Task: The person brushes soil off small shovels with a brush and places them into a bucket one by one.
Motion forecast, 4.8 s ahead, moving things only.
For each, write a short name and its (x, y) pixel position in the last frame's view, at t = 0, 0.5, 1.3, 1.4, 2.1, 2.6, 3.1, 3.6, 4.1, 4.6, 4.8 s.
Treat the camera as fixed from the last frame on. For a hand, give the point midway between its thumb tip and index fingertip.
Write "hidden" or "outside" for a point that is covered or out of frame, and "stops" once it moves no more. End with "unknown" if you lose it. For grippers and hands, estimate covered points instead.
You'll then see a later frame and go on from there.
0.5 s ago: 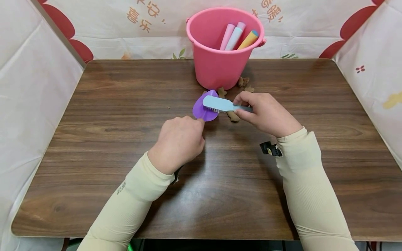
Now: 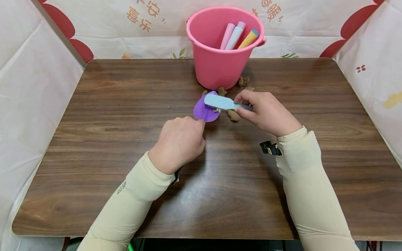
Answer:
purple shovel with pink handle: (205, 114) (207, 116) (209, 117) (209, 116) (204, 106) (207, 108) (215, 114) (216, 114) (215, 115) (215, 115) (215, 102)
light blue brush: (227, 103) (230, 99) (233, 97) (236, 95) (240, 84) (241, 81) (223, 103) (234, 93) (224, 103) (224, 102) (221, 112)
left hand: (201, 136) (200, 139) (201, 139) (202, 139) (208, 130) (207, 134) (212, 137) stops
right hand: (242, 109) (245, 104) (247, 103) (249, 100) (254, 91) (255, 90) (240, 109) (247, 100) (240, 109) (241, 108) (238, 114)

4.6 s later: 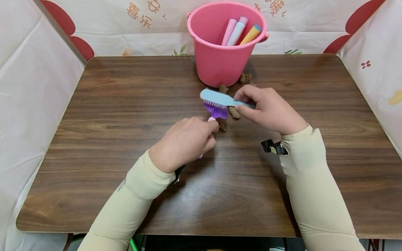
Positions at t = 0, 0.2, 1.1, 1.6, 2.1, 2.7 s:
purple shovel with pink handle: (216, 113) (216, 100) (218, 113) (218, 113) (219, 110) hidden
light blue brush: (225, 100) (222, 110) (230, 101) (228, 100) (251, 92) hidden
right hand: (243, 106) (240, 112) (247, 107) (248, 107) (264, 96) unknown

